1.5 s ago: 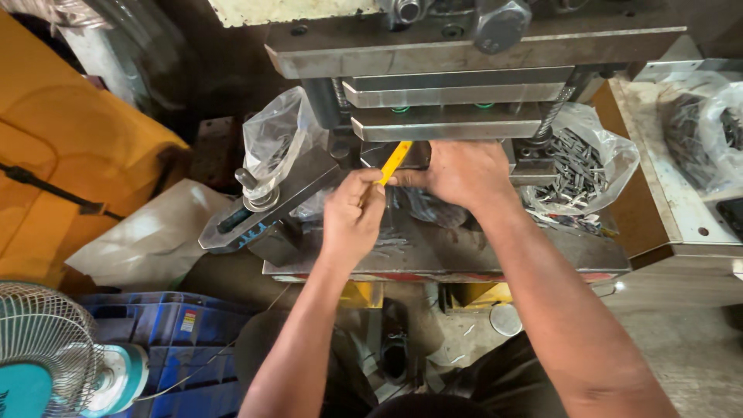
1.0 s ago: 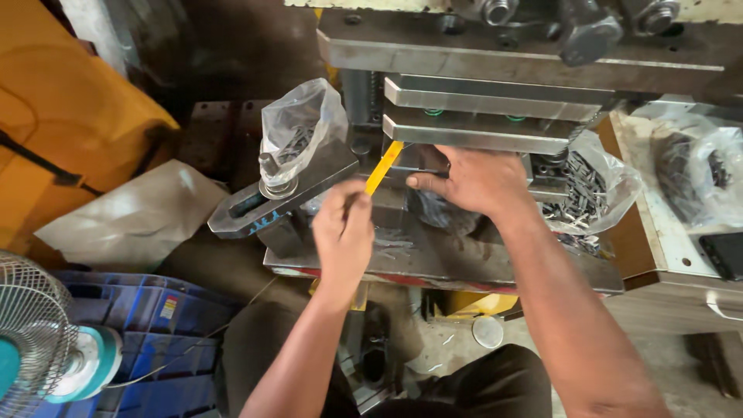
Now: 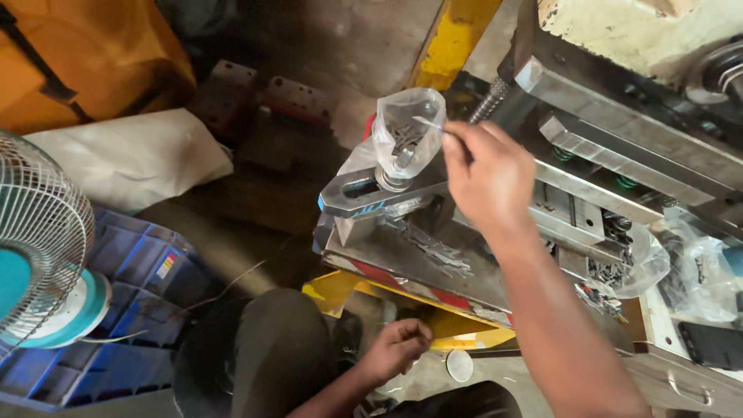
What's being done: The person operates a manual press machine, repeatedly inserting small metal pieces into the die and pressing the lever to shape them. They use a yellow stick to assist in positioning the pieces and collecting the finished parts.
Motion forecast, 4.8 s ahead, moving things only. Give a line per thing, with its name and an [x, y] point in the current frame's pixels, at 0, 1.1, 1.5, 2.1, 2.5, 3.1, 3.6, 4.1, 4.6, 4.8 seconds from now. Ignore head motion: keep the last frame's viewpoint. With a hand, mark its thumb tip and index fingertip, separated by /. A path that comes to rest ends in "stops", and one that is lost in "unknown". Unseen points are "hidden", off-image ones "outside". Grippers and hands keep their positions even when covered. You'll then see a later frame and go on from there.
left hand: [431, 339]/[431, 341] [433, 350]/[434, 350] [434, 351]/[436, 351] [433, 353]/[435, 353] [430, 354]/[432, 355] stops
right hand: [448, 141]/[452, 129] [480, 213]/[509, 164] [500, 206]/[500, 197] [487, 218]/[518, 167] [492, 215]/[530, 159] [498, 221]/[531, 189] [472, 285]/[476, 274] [429, 294]/[443, 272] [417, 296]/[433, 274] [415, 297]/[431, 267]

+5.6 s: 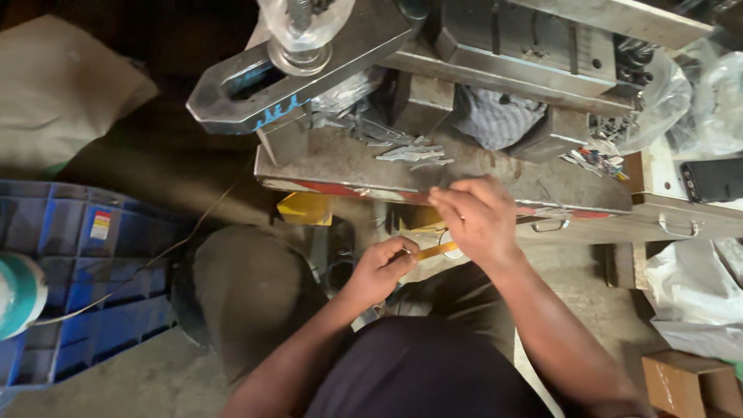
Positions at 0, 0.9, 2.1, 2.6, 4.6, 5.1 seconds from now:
yellow stick: [433, 251] [445, 249] [444, 249] [437, 247] [421, 239] [420, 238]
left hand: [417, 258]/[419, 256] [424, 259]/[427, 256] [422, 262]/[424, 261] [417, 252]/[420, 253] [418, 236]/[422, 230] [410, 236]/[413, 229]
right hand: [436, 196]/[438, 189] [496, 65]/[538, 1] [483, 70]/outside [464, 76]/outside unknown

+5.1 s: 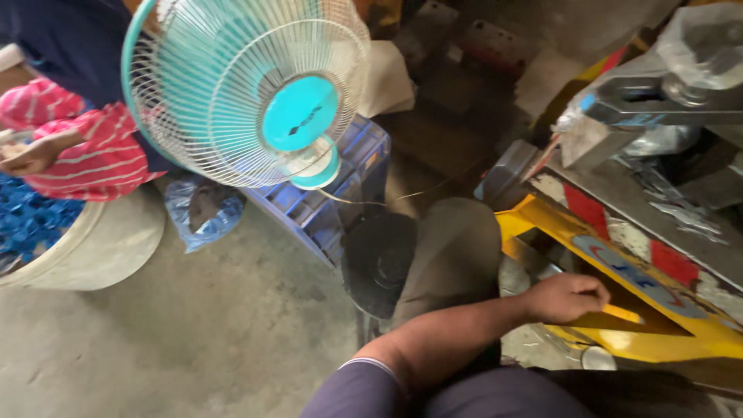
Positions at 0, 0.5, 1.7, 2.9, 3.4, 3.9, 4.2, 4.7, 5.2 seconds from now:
yellow stick: [621, 312] [615, 327] [668, 205] outside outside outside outside [629, 278] [607, 325]
left hand: [612, 303]/[614, 301] [604, 316]/[607, 315] [617, 209]/[621, 209] [710, 144]/[715, 139] outside [735, 133]/[735, 128] [731, 135]/[735, 130] [596, 262]/[600, 256] [597, 310]/[600, 312]

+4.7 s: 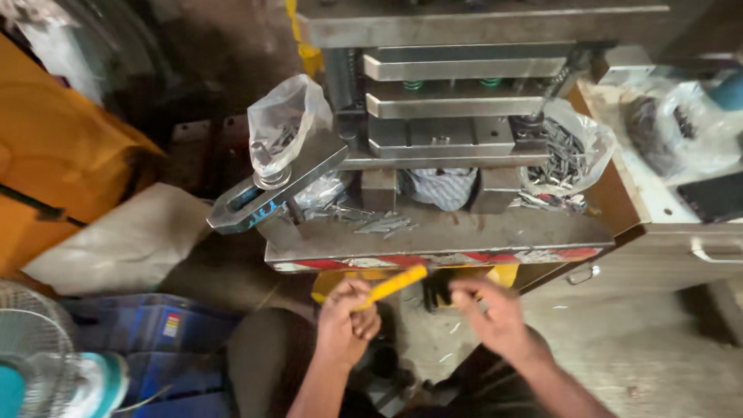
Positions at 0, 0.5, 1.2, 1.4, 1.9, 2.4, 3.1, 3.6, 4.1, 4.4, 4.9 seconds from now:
yellow stick: [394, 284] [423, 317] [421, 310] [423, 317] [425, 316] stops
left hand: [366, 290]/[364, 285] [409, 312]/[414, 310] [409, 307]/[414, 304] [415, 312]/[416, 310] [413, 315]/[415, 314] [415, 317]/[417, 315] [419, 319]/[420, 317] [419, 310]/[422, 301] [420, 311]/[422, 303] [418, 318]/[419, 313] [416, 319]/[419, 316]
right hand: [444, 288]/[444, 276] [386, 161]/[393, 114] [319, 137]/[314, 118] [366, 194]/[365, 174] [399, 158]/[412, 106] [402, 155]/[434, 93] [402, 154]/[424, 100] [411, 143]/[412, 119] [438, 136]/[439, 127] [411, 159]/[414, 121] [416, 151]/[427, 85]

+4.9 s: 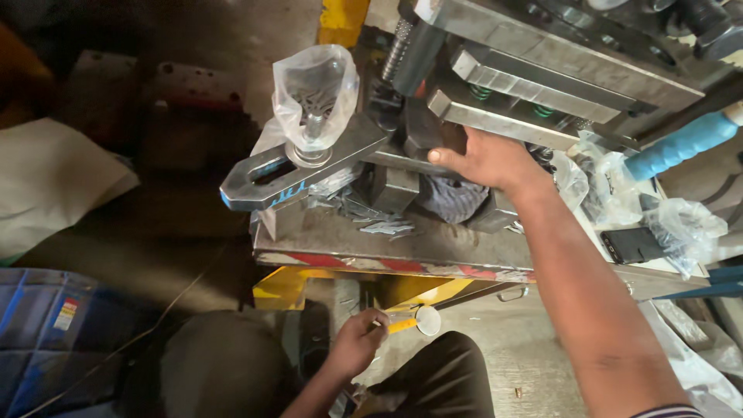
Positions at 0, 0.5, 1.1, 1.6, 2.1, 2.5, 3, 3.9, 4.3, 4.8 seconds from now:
yellow stick: [402, 325] [402, 326] [394, 327] [396, 332] [391, 332] [395, 333] [395, 333] [392, 333] [387, 334] [394, 333]
small metal strip: hidden hidden hidden hidden hidden hidden hidden [439, 223] [425, 235] [458, 229]
left hand: [389, 326]/[390, 323] [388, 327]/[389, 324] [381, 329]/[380, 325] [384, 335]/[386, 330] [378, 337]/[378, 331] [382, 338]/[383, 334] [382, 338]/[382, 334] [379, 337]/[379, 334] [373, 336]/[375, 335] [382, 334]/[384, 330]
right hand: [431, 159]/[452, 97] [426, 173]/[455, 105] [423, 165]/[456, 128] [414, 245]/[417, 235] [427, 237]/[431, 234] [422, 245]/[426, 232] [419, 240]/[424, 233] [435, 232]/[442, 213] [438, 234]/[442, 223] [465, 236]/[470, 227]

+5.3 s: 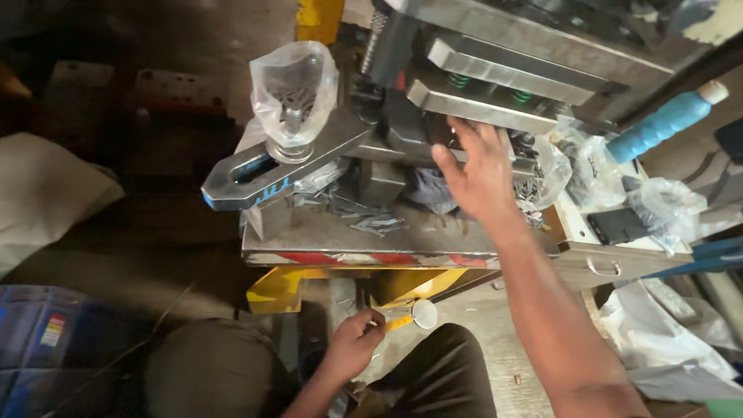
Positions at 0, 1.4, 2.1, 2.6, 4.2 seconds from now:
left hand: [387, 328]/[387, 325] [388, 331]/[389, 327] [391, 329]/[393, 325] [384, 326]/[384, 323] [429, 152]/[424, 145]
right hand: [440, 147]/[452, 119] [430, 140]/[441, 97] [417, 165]/[444, 96] [427, 222]/[428, 213] [418, 207]/[408, 212]

